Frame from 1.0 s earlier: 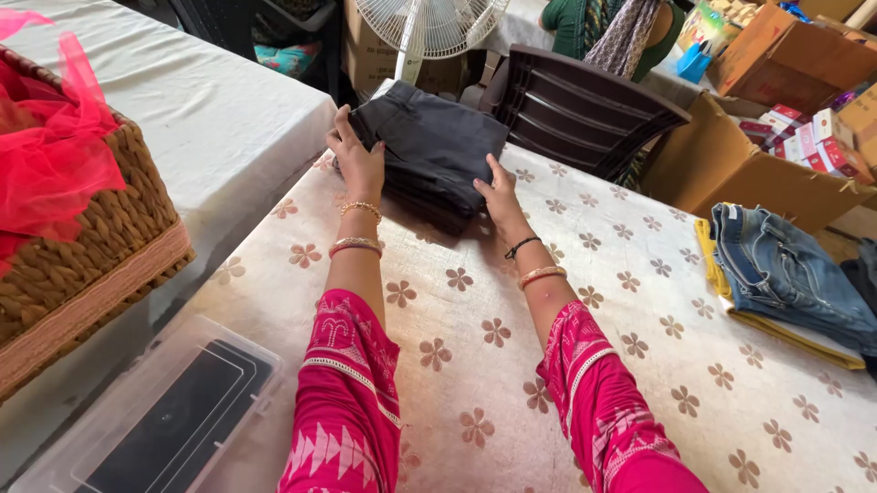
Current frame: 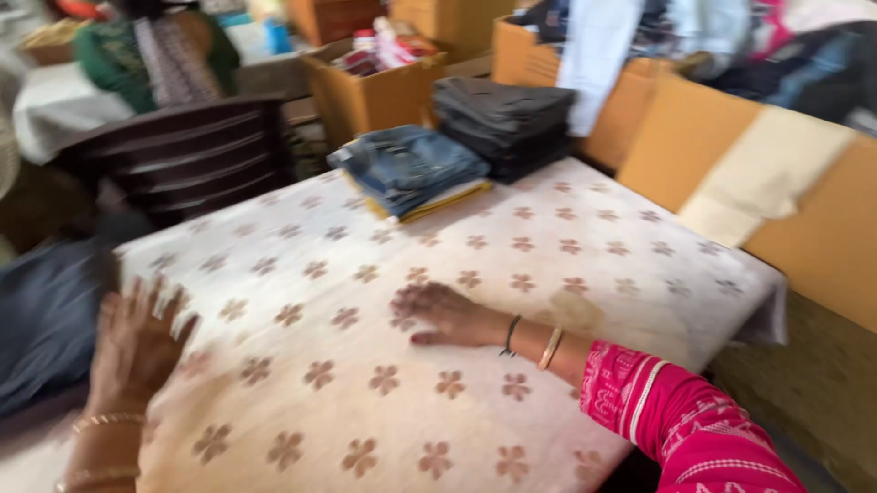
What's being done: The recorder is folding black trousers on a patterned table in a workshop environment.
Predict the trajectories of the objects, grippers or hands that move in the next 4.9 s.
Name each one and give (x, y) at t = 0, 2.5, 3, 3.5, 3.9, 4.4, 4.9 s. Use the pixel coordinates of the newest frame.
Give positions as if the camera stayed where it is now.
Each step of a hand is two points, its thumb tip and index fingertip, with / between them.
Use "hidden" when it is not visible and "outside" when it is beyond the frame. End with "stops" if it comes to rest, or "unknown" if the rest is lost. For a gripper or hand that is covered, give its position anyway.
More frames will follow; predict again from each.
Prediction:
black trousers: hidden (676, 184) (596, 278) (324, 377) (382, 403) (391, 373) (406, 370)
right hand: (412, 344)/(395, 303) (572, 191)/(580, 196) (507, 384)/(505, 378) (527, 300)/(512, 282) (603, 315)/(581, 294) (604, 283)/(594, 252) (596, 262)/(587, 255)

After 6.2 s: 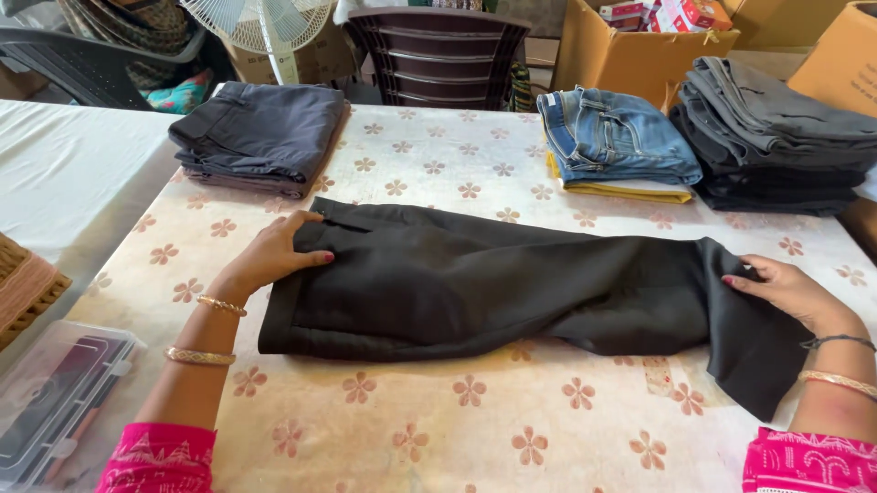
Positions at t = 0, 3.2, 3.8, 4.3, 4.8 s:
black trousers: (500, 285) (441, 366) (450, 352) (450, 346) (490, 315)
left hand: (331, 255)/(315, 217) (243, 327)/(197, 277) (234, 319)/(169, 276) unknown
right hand: (728, 280)/(721, 266) (766, 338)/(756, 311) (781, 290)/(782, 284) (791, 303)/(784, 294) outside

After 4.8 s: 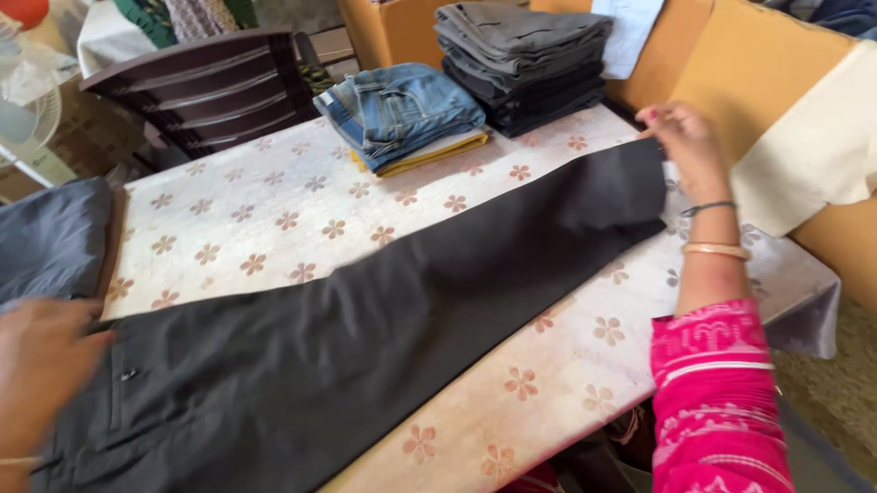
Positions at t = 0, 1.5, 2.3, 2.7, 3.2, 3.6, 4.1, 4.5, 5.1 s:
black trousers: (363, 336) (327, 380) (353, 372) (361, 362) (360, 362) (331, 374) (311, 369) (328, 365) (284, 386)
right hand: (645, 120)/(644, 123) (607, 172)/(630, 174) (618, 174)/(620, 159) (623, 175)/(625, 160) (558, 165)/(555, 149) (219, 284)/(213, 271) (212, 340)/(206, 332) (220, 302)/(231, 288) (222, 333)/(219, 316)

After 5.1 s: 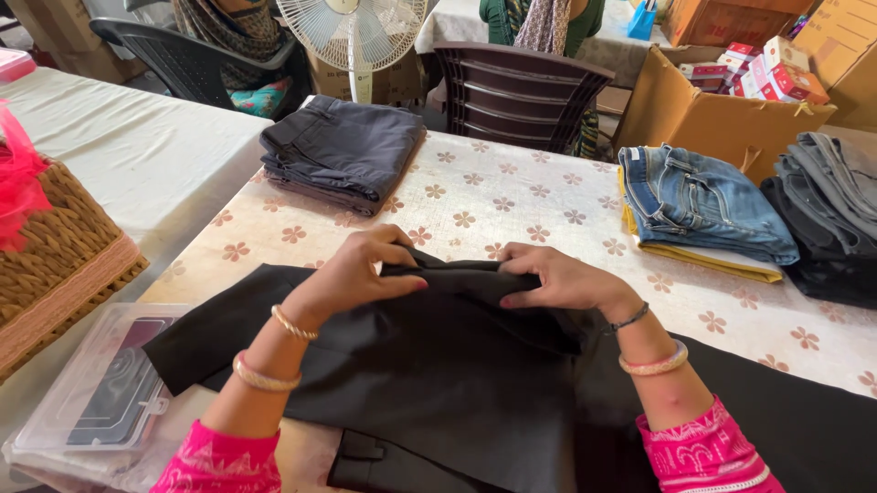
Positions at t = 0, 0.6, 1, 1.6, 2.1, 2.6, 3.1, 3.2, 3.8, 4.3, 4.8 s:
black trousers: (514, 383) (522, 392) (527, 394) (528, 398) (530, 398) (528, 398) (531, 398) (530, 399) (535, 396) (523, 396) (513, 391)
left hand: (421, 289)/(413, 272) (436, 274)/(438, 260) (450, 286)/(437, 275) (457, 297)/(439, 286) (468, 284)/(446, 239) (455, 279)/(445, 263) (469, 289)/(457, 280) (474, 291)/(458, 270) (433, 261)/(400, 269) (406, 244)/(384, 246) (407, 262)/(393, 244)
right hand: (501, 308)/(497, 290) (475, 295)/(500, 281) (475, 306)/(480, 277) (468, 291)/(465, 287) (470, 277)/(483, 275) (465, 281)/(480, 254) (470, 302)/(462, 260) (465, 303)/(466, 263) (509, 287)/(503, 273) (507, 288)/(512, 277) (478, 286)/(476, 272)

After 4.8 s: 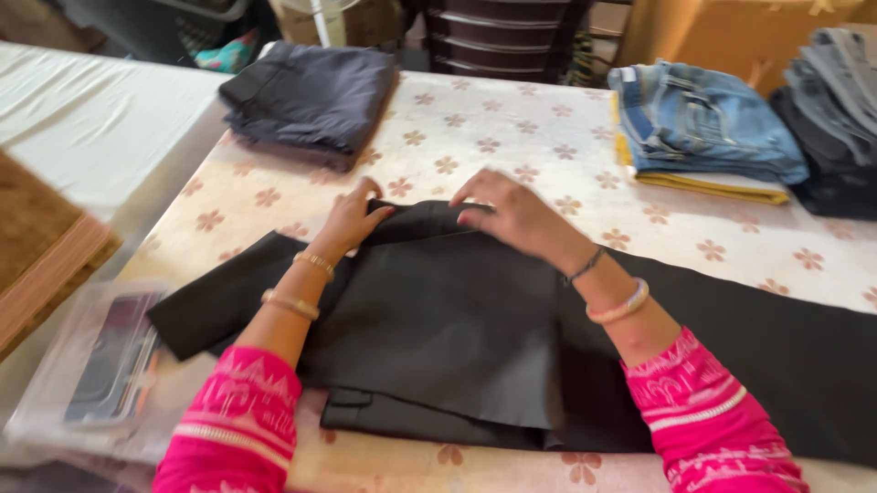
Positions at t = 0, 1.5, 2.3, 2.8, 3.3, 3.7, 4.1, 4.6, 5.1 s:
black trousers: (507, 329) (576, 337) (591, 333) (577, 338) (565, 362) (562, 358) (561, 354) (573, 359) (606, 325)
left hand: (391, 212)/(375, 194) (393, 216)/(383, 205) (390, 209)/(380, 207) (378, 221)/(379, 208) (395, 224)/(378, 211) (399, 221)/(379, 211) (397, 218)/(381, 212) (387, 208)/(377, 194) (461, 258)/(462, 212)
right hand: (462, 226)/(458, 212) outside outside outside (796, 239)/(802, 219) (424, 468)/(400, 404) (428, 467)/(397, 442) (464, 346)/(461, 286) (464, 356)/(461, 295)

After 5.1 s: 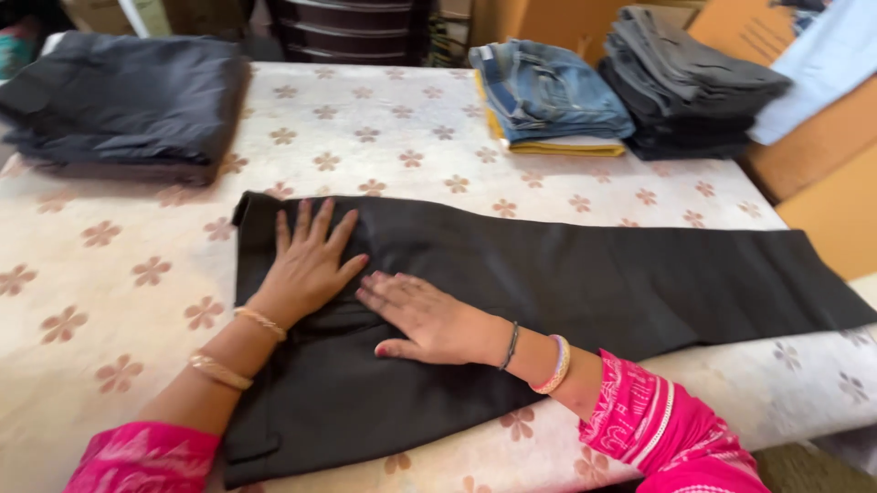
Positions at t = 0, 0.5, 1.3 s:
left hand: (356, 256)/(346, 209) (368, 275)/(372, 222) (353, 279)/(362, 229)
right hand: (381, 356)/(364, 295) (681, 248)/(697, 223) (781, 248)/(808, 239)

